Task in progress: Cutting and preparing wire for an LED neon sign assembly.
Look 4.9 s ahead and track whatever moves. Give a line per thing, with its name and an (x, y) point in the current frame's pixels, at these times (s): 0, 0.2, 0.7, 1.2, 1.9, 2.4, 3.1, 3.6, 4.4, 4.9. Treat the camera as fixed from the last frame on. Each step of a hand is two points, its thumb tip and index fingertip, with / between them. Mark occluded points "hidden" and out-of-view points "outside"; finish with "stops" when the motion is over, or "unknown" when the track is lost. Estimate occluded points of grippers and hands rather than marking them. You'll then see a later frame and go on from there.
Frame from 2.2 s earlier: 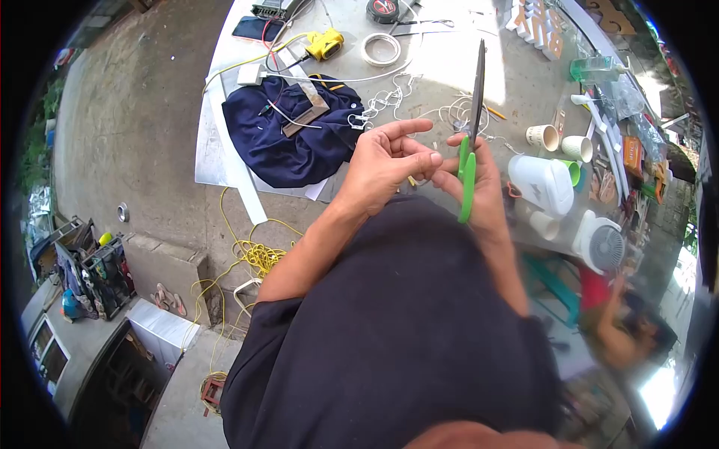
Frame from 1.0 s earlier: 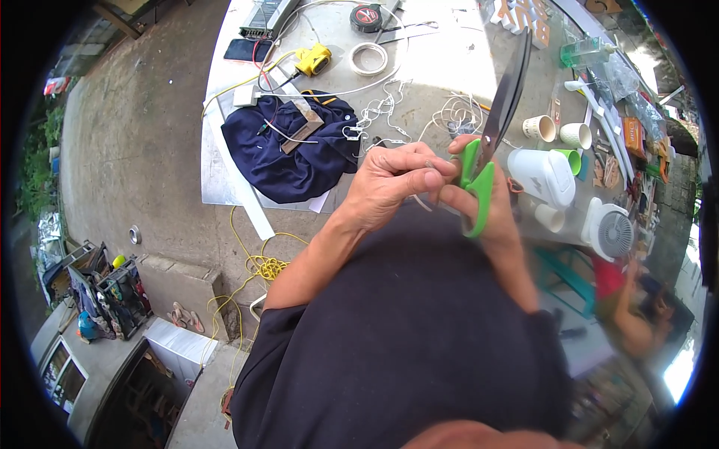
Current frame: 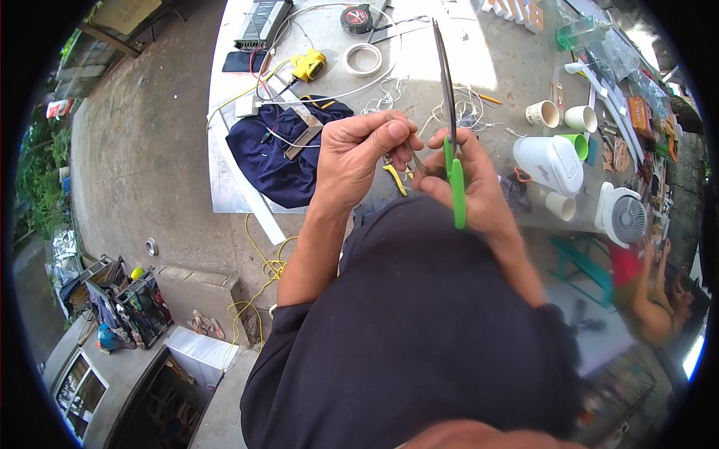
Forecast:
green-handled scissors: (454, 137) (450, 145) (465, 141) (441, 141) (443, 125) (460, 128) (451, 122) (465, 127) (470, 119) (489, 123)
bundle of thin white wires: (416, 159) (395, 147) (384, 138) (388, 141) (398, 146) (390, 133) (404, 142) (401, 141) (386, 124) (373, 116)
left hand: (395, 122)/(411, 124) (357, 103)/(382, 104) (323, 93)/(353, 91) (340, 99)/(369, 97) (389, 111)/(405, 114) (350, 83)/(372, 85) (397, 114)/(410, 115) (372, 90)/(393, 96) (337, 82)/(363, 82) (290, 96)/(314, 81)
right hand: (425, 184)/(431, 140) (424, 188)/(430, 145) (427, 185)/(434, 143) (420, 179)/(427, 140) (407, 166)/(421, 124) (415, 169)/(430, 131) (402, 165)/(420, 127) (417, 170)/(431, 132) (420, 151)/(436, 124) (440, 148)/(458, 126)

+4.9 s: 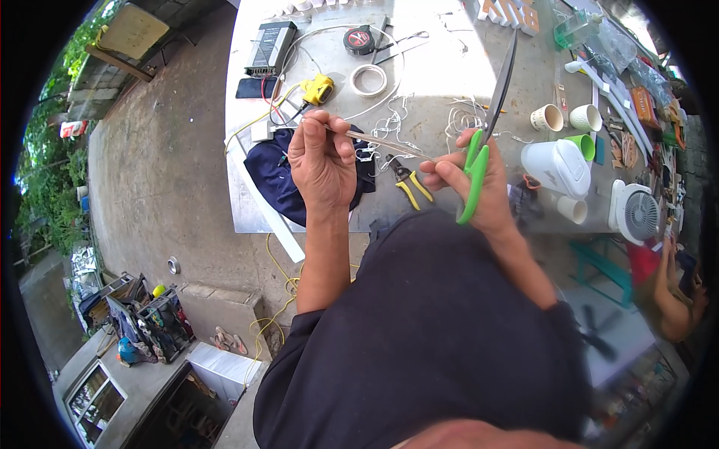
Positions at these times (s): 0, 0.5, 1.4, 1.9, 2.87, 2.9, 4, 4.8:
green-handled scissors: (486, 137) (527, 124) (520, 129) (486, 141) (485, 173) (483, 175) (537, 191) (551, 189)
bundle of thin white wires: (376, 140) (419, 159) (422, 155) (430, 157) (417, 187) (415, 191) (480, 228) (509, 201)
left hand: (299, 127)/(320, 112) (350, 169)/(356, 159) (379, 161)/(374, 151) (422, 166)/(418, 158) (402, 184)/(400, 179) (399, 187)/(397, 182) (466, 235)/(460, 225) (523, 199)/(526, 182)
right hand: (442, 165)/(457, 142) (486, 156)/(498, 127) (477, 159)/(494, 132) (444, 177)/(461, 146) (437, 199)/(464, 182) (436, 201)/(463, 186) (502, 231)/(517, 200) (506, 218)/(528, 190)

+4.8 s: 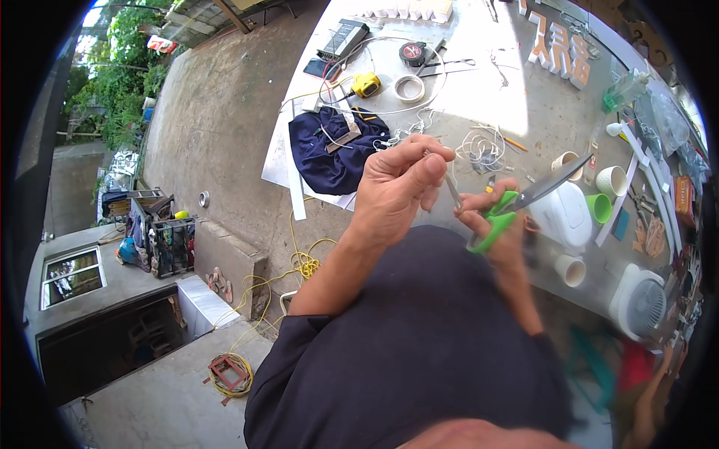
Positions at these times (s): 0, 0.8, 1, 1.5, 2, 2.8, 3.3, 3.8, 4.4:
green-handled scissors: (518, 202) (530, 197) (529, 201) (535, 205) (544, 224) (542, 220) (539, 217) (528, 190) (515, 138)
bundle of thin white wires: (451, 183) (456, 186) (457, 185) (457, 190) (463, 211) (452, 194) (444, 191) (421, 180) (426, 170)
left hand: (433, 158)/(448, 151) (431, 184)/(452, 157) (437, 174)/(456, 149) (446, 177)/(458, 148) (456, 207)/(473, 169) (431, 172)/(445, 152) (420, 171)/(395, 142) (393, 158)/(351, 133) (379, 178)/(381, 168)
right hand: (462, 215)/(493, 196) (469, 217)/(498, 194) (467, 213)/(498, 194) (471, 209)/(503, 196) (478, 218)/(515, 205) (476, 217)/(514, 202) (469, 224)/(508, 203) (458, 207)/(493, 187) (474, 164)/(492, 138)

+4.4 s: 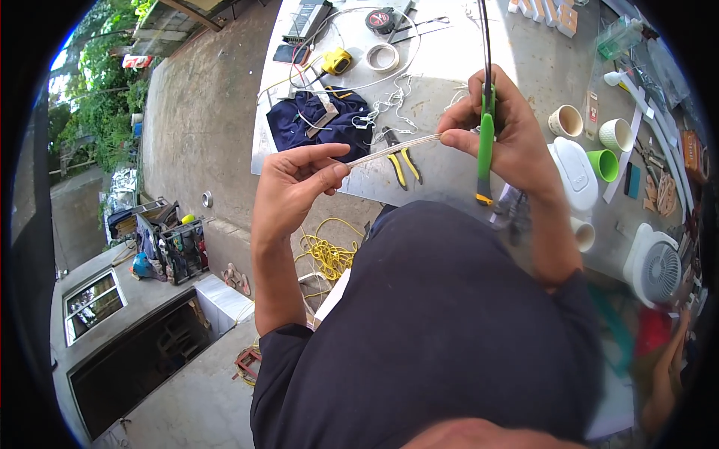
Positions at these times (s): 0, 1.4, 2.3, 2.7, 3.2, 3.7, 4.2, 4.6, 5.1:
green-handled scissors: (490, 99) (489, 104) (363, 91) (346, 79) (330, 75) (357, 88) (368, 108) (353, 89) (341, 87)
bundle of thin white wires: (392, 149) (412, 138) (315, 136) (298, 118) (284, 111) (290, 111) (300, 94) (287, 102) (251, 111)
left hand: (344, 166)/(346, 154) (405, 144)/(414, 129) (302, 146)/(287, 122) (288, 125)/(290, 105) (271, 116)/(270, 107) (263, 89)/(266, 89) (270, 73)/(281, 75) (251, 81)/(263, 80) (197, 103)/(212, 88)
right hand: (445, 136)/(463, 103) (421, 152)/(452, 119) (309, 157)/(357, 124) (299, 140)/(337, 109) (296, 134)/(325, 105) (315, 131)/(343, 111) (327, 117)/(348, 108) (312, 129)/(337, 101) (305, 144)/(327, 109)

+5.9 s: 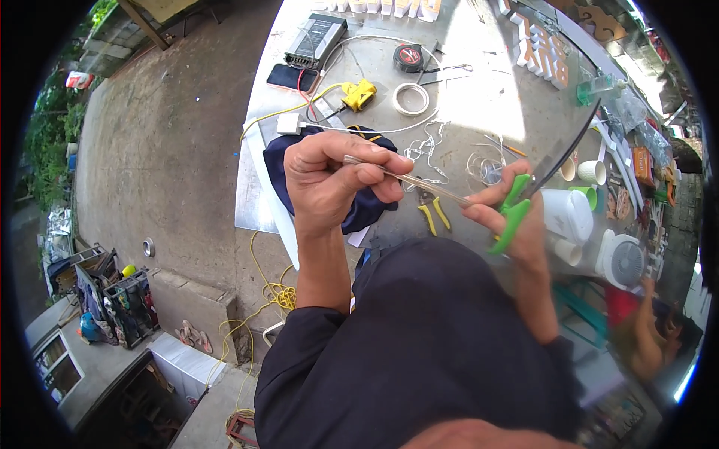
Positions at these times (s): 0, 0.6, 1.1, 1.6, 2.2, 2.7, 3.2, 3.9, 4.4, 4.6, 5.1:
green-handled scissors: (531, 187) (524, 184) (536, 189) (529, 156) (552, 145) (467, 153) (432, 158) (449, 147) (608, 135) (583, 191) (488, 229)
bundle of thin white wires: (412, 181) (417, 181) (396, 170) (428, 178) (411, 183) (445, 188) (439, 197) (430, 212) (427, 198) (423, 192) (427, 171)
left hand: (370, 167)/(377, 149) (384, 148)/(375, 100) (316, 137)/(303, 78) (378, 153)/(298, 74) (337, 170)/(309, 111) (453, 194)/(460, 181) (434, 195)/(435, 192) (445, 212)/(444, 214) (419, 199)/(423, 192) (411, 196)/(418, 189) (417, 175)/(421, 165)
right hand: (469, 207)/(501, 185) (464, 236)/(494, 197) (461, 216)/(499, 190) (483, 202)/(505, 168) (486, 200)/(520, 166) (452, 204)/(464, 168) (458, 188)/(462, 162) (457, 210)/(465, 165) (581, 192)/(546, 128) (552, 257)/(537, 183) (487, 298)/(477, 233)

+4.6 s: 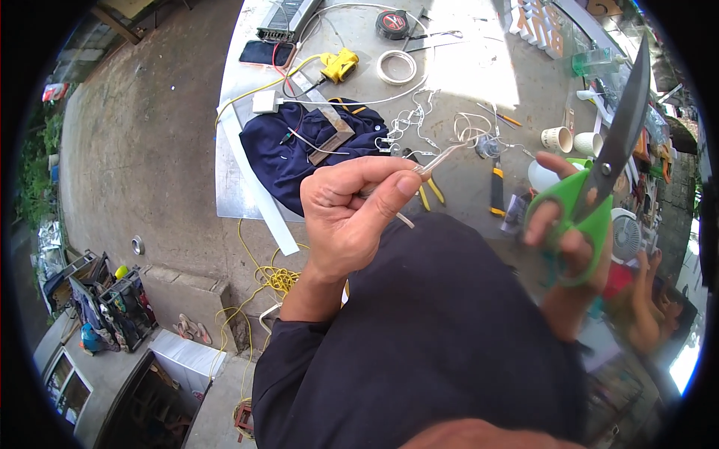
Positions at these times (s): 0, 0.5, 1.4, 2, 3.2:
green-handled scissors: (602, 174) (492, 208) (469, 205) (463, 203) (461, 205)
bundle of thin white wires: (421, 172) (425, 146) (446, 181) stops
left hand: (408, 177)/(415, 168) (413, 152)/(418, 139) (435, 181)/(441, 178) (432, 182)/(438, 182) (430, 182)/(435, 182)
right hand: (572, 250)/(547, 160) (494, 286)/(479, 212) (472, 306)/(461, 206) (465, 305)/(459, 202) (461, 304)/(460, 204)

